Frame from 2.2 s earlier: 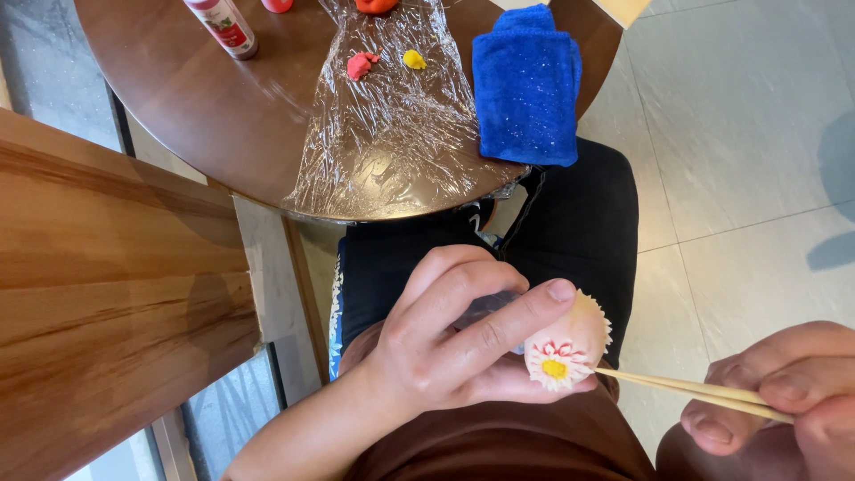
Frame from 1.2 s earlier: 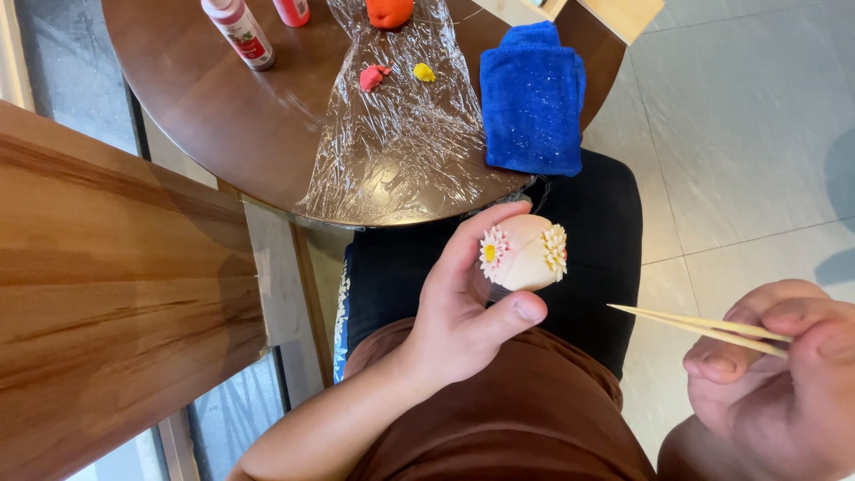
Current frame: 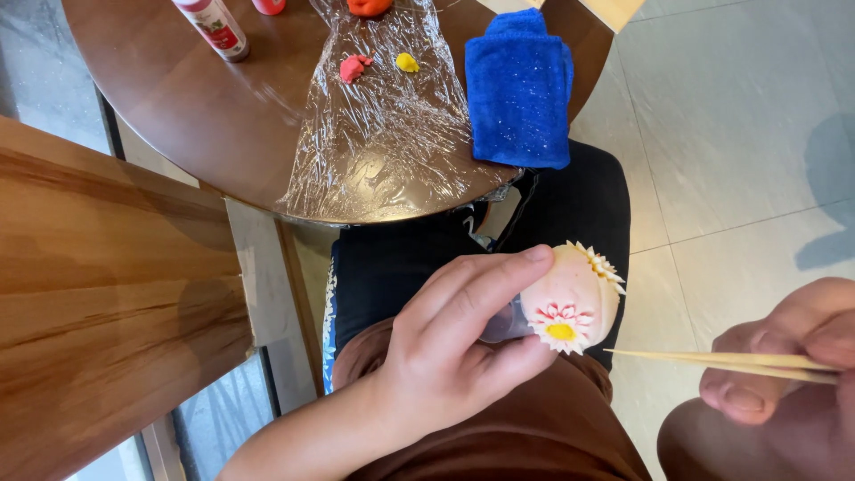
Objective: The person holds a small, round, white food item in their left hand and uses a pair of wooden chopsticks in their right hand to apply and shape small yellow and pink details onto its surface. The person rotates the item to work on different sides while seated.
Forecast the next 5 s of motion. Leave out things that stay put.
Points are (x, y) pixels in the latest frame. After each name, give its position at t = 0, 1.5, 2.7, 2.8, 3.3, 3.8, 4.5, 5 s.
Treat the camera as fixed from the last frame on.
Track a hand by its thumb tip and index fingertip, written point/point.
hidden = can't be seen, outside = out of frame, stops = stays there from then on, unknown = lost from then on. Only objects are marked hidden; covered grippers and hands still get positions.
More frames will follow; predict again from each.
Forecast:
round white sweet with flower decorations: (570, 297) (573, 305) (572, 310) (573, 311) (574, 311) (571, 310) (567, 324) (564, 323)
pair of wooden chopsticks: (735, 361) (729, 354) (740, 374) (735, 372) (730, 362) (717, 378) (715, 387) (720, 391)
left hand: (549, 320)/(535, 261) (548, 323)/(547, 269) (555, 336)/(542, 273) (553, 335)/(542, 274) (555, 334)/(546, 274) (567, 347)/(538, 271) (555, 373)/(544, 293) (551, 369)/(540, 292)
right hand: (845, 375)/(802, 352) (848, 362)/(805, 336) outside/(822, 363) (824, 412)/(806, 346) (833, 361)/(787, 343) (774, 404)/(728, 427) (739, 439)/(737, 421) (725, 423)/(733, 413)

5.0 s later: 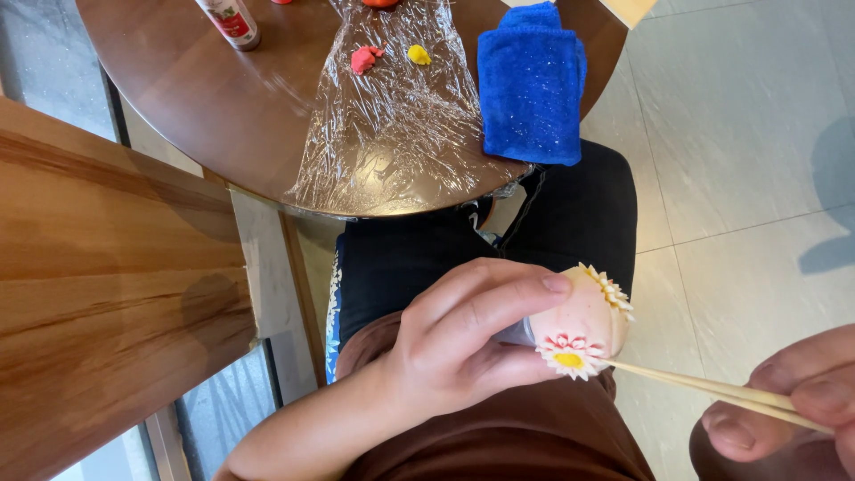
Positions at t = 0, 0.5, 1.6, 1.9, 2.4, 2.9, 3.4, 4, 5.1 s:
round white sweet with flower decorations: (578, 319) (573, 310) (564, 286) (564, 286) (558, 282) (561, 282) (561, 284) (557, 275) (564, 285)
pair of wooden chopsticks: (727, 391) (726, 387) (705, 385) (709, 381) (708, 375) (708, 373) (709, 374) (715, 368) (713, 368)
left hand: (564, 365)/(555, 288) (560, 360)/(543, 279) (581, 346)/(529, 249) (582, 346)/(531, 249) (569, 330)/(530, 249) (571, 332)/(530, 248) (572, 333)/(532, 251) (573, 335)/(525, 234) (576, 341)/(532, 245)
right hand: (731, 423)/(740, 414) outside/(812, 400) (820, 438)/(790, 404) (807, 435)/(795, 394) (834, 419)/(792, 387) (830, 403)/(783, 384) (832, 406)/(787, 385) (835, 410)/(791, 379) (808, 397)/(780, 374)

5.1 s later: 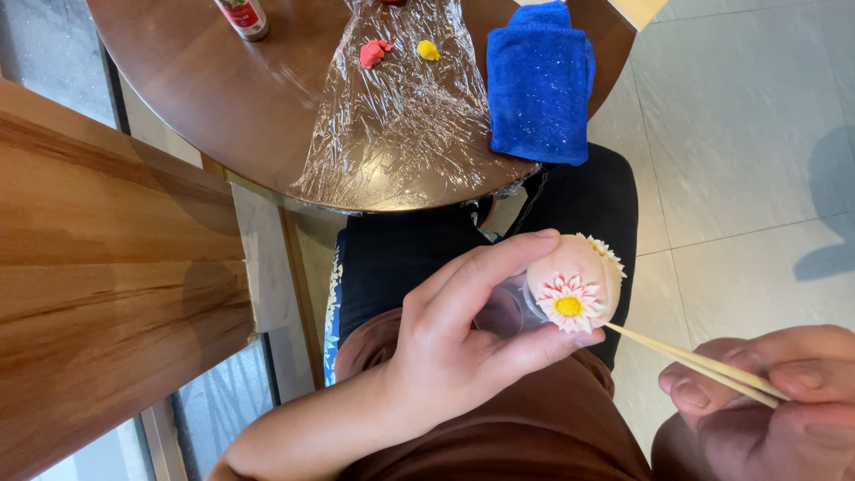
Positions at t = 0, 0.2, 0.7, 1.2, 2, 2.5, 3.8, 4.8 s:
round white sweet with flower decorations: (574, 283) (573, 284) (572, 288) (565, 289) (565, 288) (569, 293) (566, 290) (554, 271)
pair of wooden chopsticks: (719, 370) (719, 373) (713, 373) (714, 371) (723, 375) (728, 380) (709, 386) (708, 384)
left hand: (585, 340)/(544, 243) (588, 342)/(544, 247) (585, 349)/(540, 249) (582, 340)/(529, 254) (576, 339)/(527, 254) (581, 348)/(529, 258) (572, 334)/(530, 259) (575, 331)/(519, 229)
right hand: (814, 400)/(786, 377) (823, 403)/(780, 379) (816, 407)/(779, 380) (821, 384)/(768, 374) (787, 379)/(749, 364) (770, 393)/(761, 375) (671, 418)/(745, 395) (807, 446)/(759, 385)

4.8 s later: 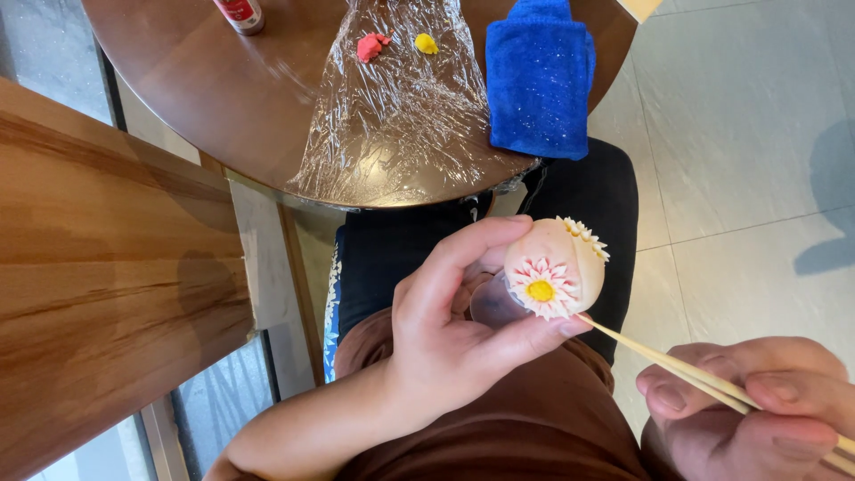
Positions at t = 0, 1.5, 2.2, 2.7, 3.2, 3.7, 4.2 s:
round white sweet with flower decorations: (554, 267) (555, 274) (554, 279) (557, 280) (561, 286) (559, 285) (554, 280)
pair of wooden chopsticks: (711, 382) (713, 388) (715, 379) (720, 385) (722, 393) (712, 401) (705, 402)
left hand: (576, 329)/(519, 225) (578, 338)/(519, 236) (571, 338)/(509, 244) (574, 344)/(513, 246) (578, 352)/(517, 250) (577, 345)/(514, 252) (571, 337)/(507, 248)
right hand: (812, 444)/(763, 383) (777, 421)/(771, 391) (790, 393)/(736, 374) (810, 409)/(743, 379) (832, 419)/(748, 388) (778, 423)/(722, 404) (779, 447)/(676, 417)

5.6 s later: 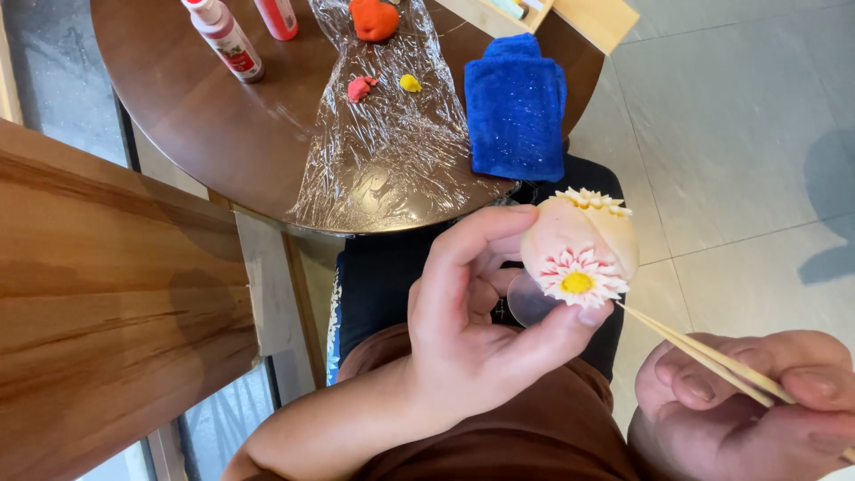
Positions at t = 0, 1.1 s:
right hand: (839, 435)/(793, 386) (802, 409)/(765, 373)

